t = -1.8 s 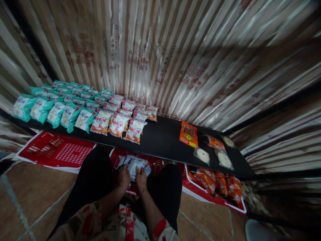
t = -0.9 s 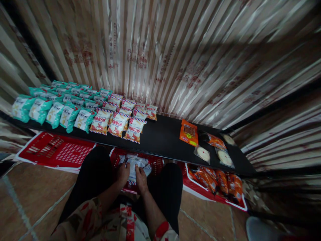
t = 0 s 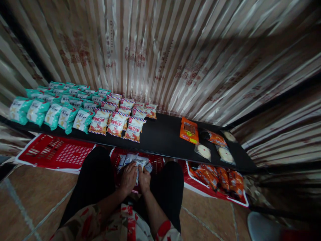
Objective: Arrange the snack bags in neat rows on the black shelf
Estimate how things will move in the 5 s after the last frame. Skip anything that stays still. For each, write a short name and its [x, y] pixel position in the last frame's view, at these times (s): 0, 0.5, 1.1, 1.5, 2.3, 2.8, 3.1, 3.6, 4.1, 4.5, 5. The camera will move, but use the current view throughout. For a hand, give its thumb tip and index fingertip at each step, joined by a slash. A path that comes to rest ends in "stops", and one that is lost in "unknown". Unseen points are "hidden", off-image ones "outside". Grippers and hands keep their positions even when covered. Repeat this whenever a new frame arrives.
white snack bag with red lettering and striped edges: [137, 171] [138, 172] [137, 168] [133, 173] [134, 174] [139, 169] [143, 166] [146, 161] [147, 158] [147, 154] [151, 153]
left hand: [136, 171]/[139, 167] [141, 186]/[139, 167] [134, 174]/[136, 166] [134, 169]/[136, 168] [140, 165]/[137, 166] [141, 161]/[141, 160] [144, 156]/[142, 155] [146, 152]/[145, 154] [145, 153]/[144, 152] [143, 148]/[143, 151] [147, 146]/[147, 149]
right hand: [141, 165]/[138, 167] [144, 164]/[138, 170] [142, 167]/[139, 169] [141, 171]/[138, 163] [136, 170]/[136, 170] [143, 165]/[141, 166] [149, 162]/[145, 163] [153, 159]/[147, 162] [154, 155]/[148, 157] [154, 155]/[147, 154] [154, 158]/[151, 154]

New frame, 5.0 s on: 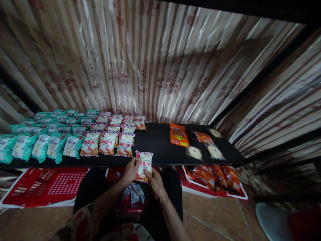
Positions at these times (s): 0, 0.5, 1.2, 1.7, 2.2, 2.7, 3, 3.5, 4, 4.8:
white snack bag with red lettering and striped edges: [143, 166] [148, 161] [148, 154] [147, 148] [147, 141] [146, 133] [144, 130] [141, 127] stops
left hand: [139, 159]/[140, 163] [144, 168]/[143, 159] [144, 160]/[143, 153] [143, 154]/[142, 148] [143, 152]/[141, 143] [143, 150]/[144, 140] [142, 146]/[143, 137] [141, 143]/[141, 134] [141, 145]/[141, 135] [143, 147]/[144, 141]
right hand: [145, 171]/[144, 167] [150, 165]/[148, 162] [151, 159]/[150, 158] [151, 152]/[150, 152] [150, 145]/[149, 145] [148, 137]/[147, 138] [147, 134]/[146, 134] [144, 131]/[143, 131] [144, 131]/[145, 128] [147, 138]/[146, 135]

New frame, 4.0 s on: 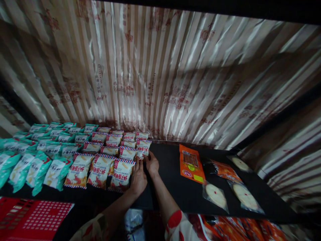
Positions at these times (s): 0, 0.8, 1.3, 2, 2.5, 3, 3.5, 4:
white snack bag with red lettering and striped edges: hidden hidden hidden [143, 236] [141, 238] [134, 240] [132, 240] [129, 239]
left hand: [141, 175]/[142, 160] [143, 181]/[146, 171] [143, 201]/[147, 198] outside/[137, 236] outside/[133, 236] outside/[128, 234] [122, 232]/[121, 238] [122, 227]/[121, 229]
right hand: [146, 156]/[147, 151] [149, 167]/[148, 162] [148, 189]/[144, 180] [143, 238]/[143, 231] [142, 233]/outside [137, 232]/[137, 239] [133, 234]/[137, 237] outside/[134, 237]

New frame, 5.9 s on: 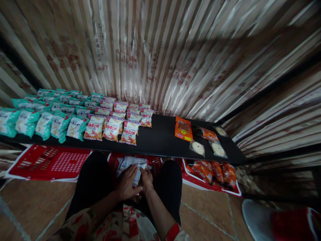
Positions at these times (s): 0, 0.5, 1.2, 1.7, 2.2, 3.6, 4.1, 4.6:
white snack bag with red lettering and striped edges: [137, 175] [138, 173] [133, 178] [133, 180] [137, 173] [147, 157] [150, 153] [156, 146]
left hand: [140, 188]/[139, 168] [139, 179]/[140, 170] [138, 167]/[137, 174] [138, 166]/[133, 171] [140, 164]/[141, 164] [147, 158]/[146, 151] [148, 152]/[146, 146] [150, 154]/[149, 146]
right hand: [140, 166]/[142, 167] [140, 166]/[144, 165] [140, 167]/[135, 169] [135, 172]/[134, 172] [140, 166]/[140, 169] [156, 156]/[149, 156] [154, 158]/[151, 153] [158, 152]/[157, 148]

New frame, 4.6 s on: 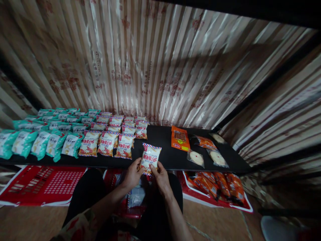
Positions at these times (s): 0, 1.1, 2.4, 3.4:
white snack bag with red lettering and striped edges: [150, 159] [148, 143] [142, 135] [142, 135]
left hand: [144, 168]/[143, 159] [142, 159]/[142, 148] [140, 154]/[141, 144] [141, 156]/[143, 147]
right hand: [152, 165]/[151, 160] [149, 149]/[149, 146] [144, 141]/[147, 134] [147, 144]/[150, 140]

